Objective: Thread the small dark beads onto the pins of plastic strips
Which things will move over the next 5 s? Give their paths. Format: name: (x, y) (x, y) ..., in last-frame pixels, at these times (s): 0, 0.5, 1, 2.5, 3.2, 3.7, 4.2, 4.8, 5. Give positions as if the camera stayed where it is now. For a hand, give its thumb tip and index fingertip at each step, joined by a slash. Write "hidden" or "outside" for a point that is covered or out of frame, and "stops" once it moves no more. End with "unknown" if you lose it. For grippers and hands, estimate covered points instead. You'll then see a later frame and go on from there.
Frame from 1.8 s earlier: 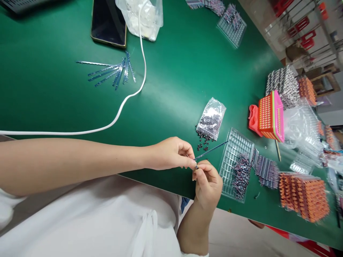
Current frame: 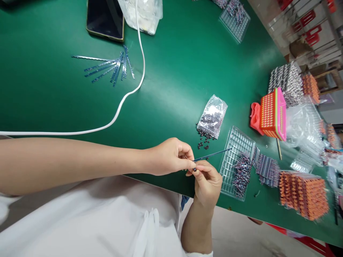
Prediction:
thin blue plastic strip: (212, 154) (211, 154) (209, 159) (209, 143) (208, 142) (207, 149) (202, 144) (201, 144) (199, 132)
single metal pin: (195, 169) (194, 169) (192, 170) (199, 162) (199, 161) (199, 160) (195, 160) (193, 160) (206, 164)
left hand: (197, 168)/(191, 169) (196, 168)/(190, 169) (196, 170)/(189, 170) (199, 163)/(197, 162) (199, 160)/(197, 162) (198, 164)/(198, 159) (195, 157)/(190, 160) (194, 153)/(188, 157) (196, 149)/(189, 152)
right hand: (194, 169)/(195, 169) (193, 169)/(196, 169) (191, 169)/(193, 169) (201, 165)/(200, 163) (202, 164)/(199, 161) (201, 164)/(200, 163) (196, 165)/(195, 163) (193, 166)/(192, 166) (215, 173)/(214, 169)

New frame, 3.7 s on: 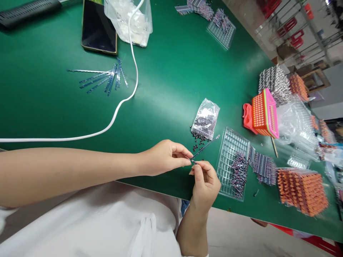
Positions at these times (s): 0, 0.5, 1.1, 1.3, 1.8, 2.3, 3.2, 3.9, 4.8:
thin blue plastic strip: (201, 150) (196, 146) (195, 146) (192, 135) (197, 137) (198, 139) (197, 141) (198, 140) (181, 122)
single metal pin: (194, 162) (191, 162) (188, 162) (201, 165) (251, 159) (238, 168) (253, 166) (250, 156) hidden
left hand: (193, 165)/(193, 160) (189, 159)/(185, 162) (188, 155)/(183, 159) (190, 151)/(184, 154) (191, 153)/(187, 152) (191, 155)/(187, 154) (191, 156)/(186, 157) (192, 156)/(188, 156) (171, 135)/(175, 127)
right hand: (197, 165)/(195, 165) (192, 167)/(191, 165) (189, 168)/(187, 167) (210, 173)/(209, 170) (254, 166)/(248, 164) (236, 168)/(235, 167) (255, 173)/(256, 170) (250, 162)/(250, 162) unknown

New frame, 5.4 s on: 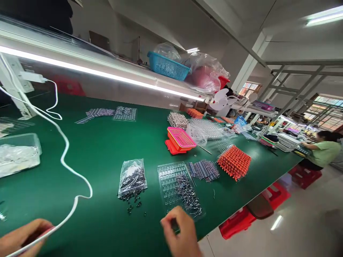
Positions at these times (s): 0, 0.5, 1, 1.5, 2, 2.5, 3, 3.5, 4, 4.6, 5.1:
comb-like strip of pins: hidden hidden hidden hidden (205, 155) outside outside (85, 250) outside outside (91, 239)
comb-like strip of pins: hidden hidden hidden hidden (209, 157) outside outside (110, 243) (111, 249) (108, 250) (116, 230)
right hand: (165, 219)/(165, 223) (212, 176)/(210, 174) (207, 176)/(200, 167) (206, 168)/(203, 166) (213, 161)/(211, 156) (131, 230)/(125, 218) (117, 223)/(124, 205) (121, 216)/(122, 219) (122, 219)/(120, 225) (121, 217)/(119, 222) (123, 217)/(124, 217)

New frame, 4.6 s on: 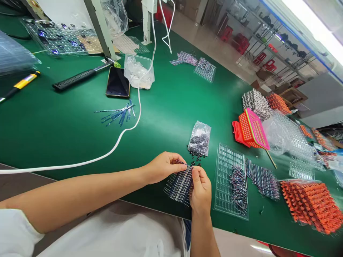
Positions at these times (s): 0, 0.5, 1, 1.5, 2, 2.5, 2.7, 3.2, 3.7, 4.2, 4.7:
comb-like strip of pins: (176, 183) (181, 174) (181, 176) (186, 165) (187, 162) (180, 148) (172, 138) (168, 137) stops
comb-like strip of pins: (184, 187) (190, 177) (190, 178) (194, 167) (195, 168) (198, 166) (196, 166) (195, 168) (190, 169) (192, 174) (190, 183)
left hand: (188, 168)/(187, 168) (189, 171)/(188, 168) (188, 172)/(186, 171) (188, 168)/(188, 163) (187, 175)/(186, 174) (182, 156)/(179, 152) (174, 145)/(171, 139) (175, 144)/(173, 132) (188, 163)/(182, 164) (189, 170)/(184, 169) (189, 180)/(187, 178)
right hand: (194, 170)/(188, 170) (194, 171)/(191, 168) (194, 170)/(189, 169) (193, 171)/(191, 171) (193, 172)/(188, 168) (198, 170)/(195, 172) (196, 170)/(193, 171) (194, 172)/(192, 170) (198, 175)/(193, 170) (208, 189)/(210, 180) (191, 187)/(192, 184)

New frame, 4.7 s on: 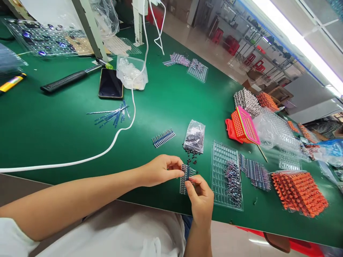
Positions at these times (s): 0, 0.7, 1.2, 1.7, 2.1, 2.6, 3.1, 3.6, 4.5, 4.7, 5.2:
comb-like strip of pins: (186, 178) (178, 167) (179, 178) (173, 179) (170, 175) (167, 171) (167, 171) (167, 170) (167, 170) (167, 170) (171, 172)
left hand: (186, 175)/(184, 174) (184, 166)/(184, 166) (185, 173)/(185, 171) (186, 167)/(184, 170) (184, 162)/(182, 166) (183, 159)/(180, 163) (182, 159)/(180, 162) (182, 158)/(180, 162) (182, 158)/(180, 162) (182, 158)/(180, 162) (183, 163)/(182, 163)
right hand: (188, 182)/(188, 180) (176, 180)/(177, 176) (182, 181)/(182, 182) (193, 180)/(191, 175) (192, 174)/(198, 158) (195, 134)/(201, 134) (201, 138)/(203, 139) (204, 138)/(206, 138) (205, 135)/(206, 133) (206, 139)/(209, 134) (195, 173)/(195, 167)

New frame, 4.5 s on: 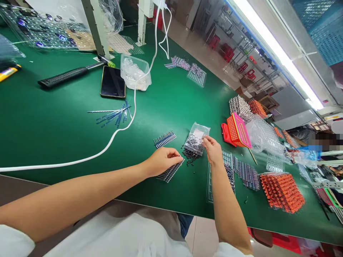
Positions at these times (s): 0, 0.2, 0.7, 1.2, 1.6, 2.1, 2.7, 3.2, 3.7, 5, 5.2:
comb-like strip of pins: (170, 171) (170, 171) (174, 172) (180, 175) (177, 171) (177, 171) (178, 172) (180, 174) (186, 175) stops
left hand: (185, 159)/(182, 163) (185, 159)/(182, 163) (185, 164)/(184, 164) (192, 166)/(189, 167) (189, 161)/(186, 162) (189, 162)/(187, 163) (190, 163)/(187, 164) (192, 167)/(190, 168) (192, 172)/(192, 174) stops
right hand: (204, 138)/(205, 136) (205, 142)/(208, 137) (194, 174)/(194, 169) (197, 173)/(196, 168) (194, 171)/(191, 171) (196, 168)/(192, 165) (195, 167)/(193, 169) (193, 174)/(192, 174) (192, 176)/(196, 172) (195, 176)/(196, 175) (196, 175)/(197, 174)

